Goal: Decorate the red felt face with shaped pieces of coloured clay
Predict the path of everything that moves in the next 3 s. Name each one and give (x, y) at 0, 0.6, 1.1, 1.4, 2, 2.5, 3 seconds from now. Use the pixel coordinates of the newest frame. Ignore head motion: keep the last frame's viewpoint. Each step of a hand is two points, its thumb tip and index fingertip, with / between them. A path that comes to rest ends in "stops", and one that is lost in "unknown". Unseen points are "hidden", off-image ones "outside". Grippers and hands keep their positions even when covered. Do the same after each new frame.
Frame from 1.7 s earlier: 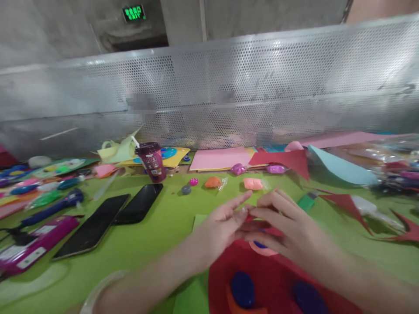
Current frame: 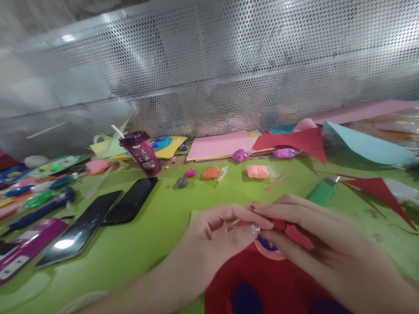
left hand: (256, 224)/(270, 226) (260, 234)/(275, 227) (260, 245)/(278, 237) (260, 246)/(278, 237) (249, 228)/(267, 225) (248, 227)/(265, 225) (247, 226)/(267, 220)
right hand: (267, 225)/(252, 219) (270, 230)/(258, 223) (273, 234)/(259, 227) (273, 234)/(258, 229) (269, 227)/(254, 219) (265, 226)/(250, 219) (268, 223)/(254, 216)

